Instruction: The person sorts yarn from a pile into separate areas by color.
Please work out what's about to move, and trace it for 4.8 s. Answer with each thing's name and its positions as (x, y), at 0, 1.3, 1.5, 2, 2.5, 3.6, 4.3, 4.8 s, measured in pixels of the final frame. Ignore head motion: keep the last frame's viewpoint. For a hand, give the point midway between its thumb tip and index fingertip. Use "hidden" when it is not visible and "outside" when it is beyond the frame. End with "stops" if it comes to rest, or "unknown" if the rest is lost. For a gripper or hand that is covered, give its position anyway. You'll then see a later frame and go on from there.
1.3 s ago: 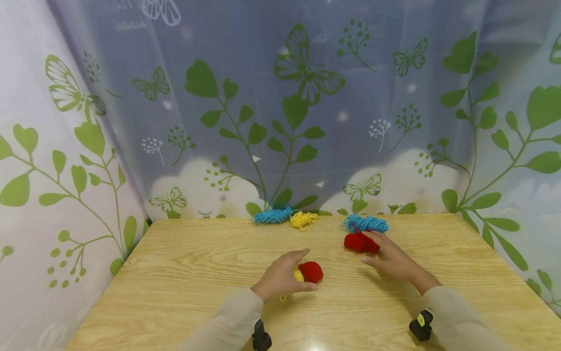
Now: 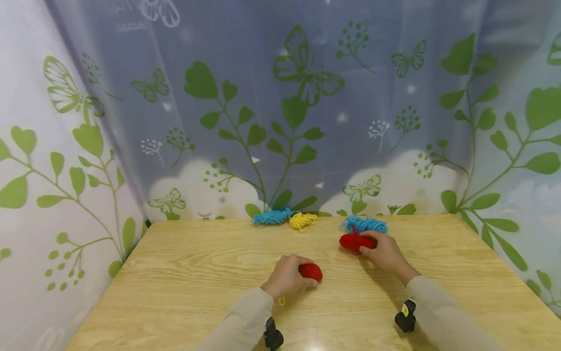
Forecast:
red yarn skein: (358, 242) (379, 278) stops
red yarn ball: (311, 273) (311, 274) (312, 274) (343, 278) (369, 293) stops
left hand: (315, 269) (315, 270) (317, 269) (346, 272) (368, 288) (368, 285) (346, 273) (304, 266)
right hand: (356, 238) (374, 273) stops

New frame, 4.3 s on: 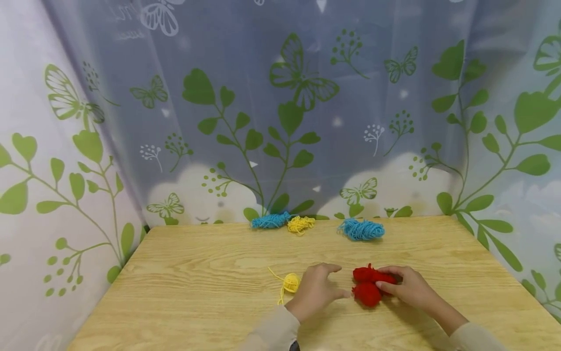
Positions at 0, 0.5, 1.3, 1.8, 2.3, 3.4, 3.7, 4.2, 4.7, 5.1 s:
left hand: (343, 275) (302, 268) (298, 277) stops
right hand: (371, 273) (371, 272) (371, 272) (371, 269) (356, 243) (305, 218) (302, 221) (300, 222) (298, 226) (298, 227)

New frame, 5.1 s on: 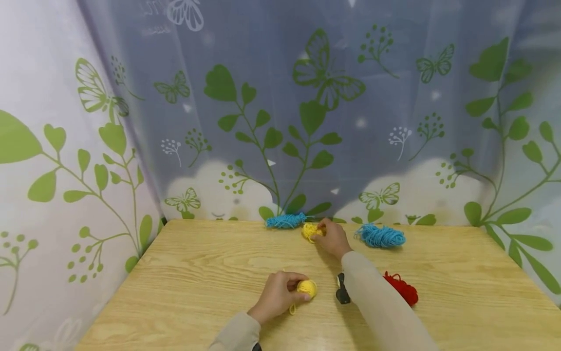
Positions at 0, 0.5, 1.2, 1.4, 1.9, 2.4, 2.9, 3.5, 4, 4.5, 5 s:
loose yellow yarn bundle: (312, 231) (314, 230) (318, 230) (319, 238) (322, 267) (321, 280) stops
right hand: (314, 229) (316, 229) (320, 230) (321, 239) (323, 267) (321, 281) (321, 281) (335, 254) (377, 227) (383, 229) (384, 230)

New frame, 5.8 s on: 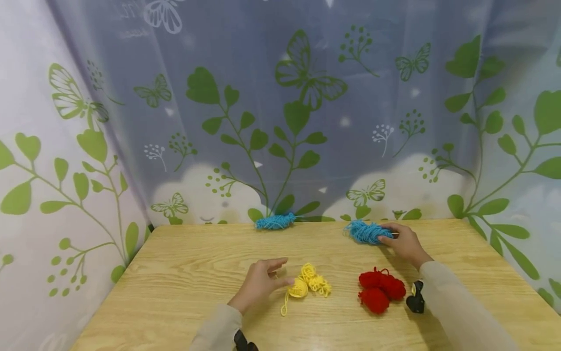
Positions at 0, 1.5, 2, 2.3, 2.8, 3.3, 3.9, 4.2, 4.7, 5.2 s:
thin blue yarn skein: (275, 222) (277, 224) (280, 227) (281, 226) (299, 226) (336, 237) (360, 248) stops
left hand: (291, 263) (268, 224) (268, 228) (268, 228) (285, 220) (317, 230) (338, 240) stops

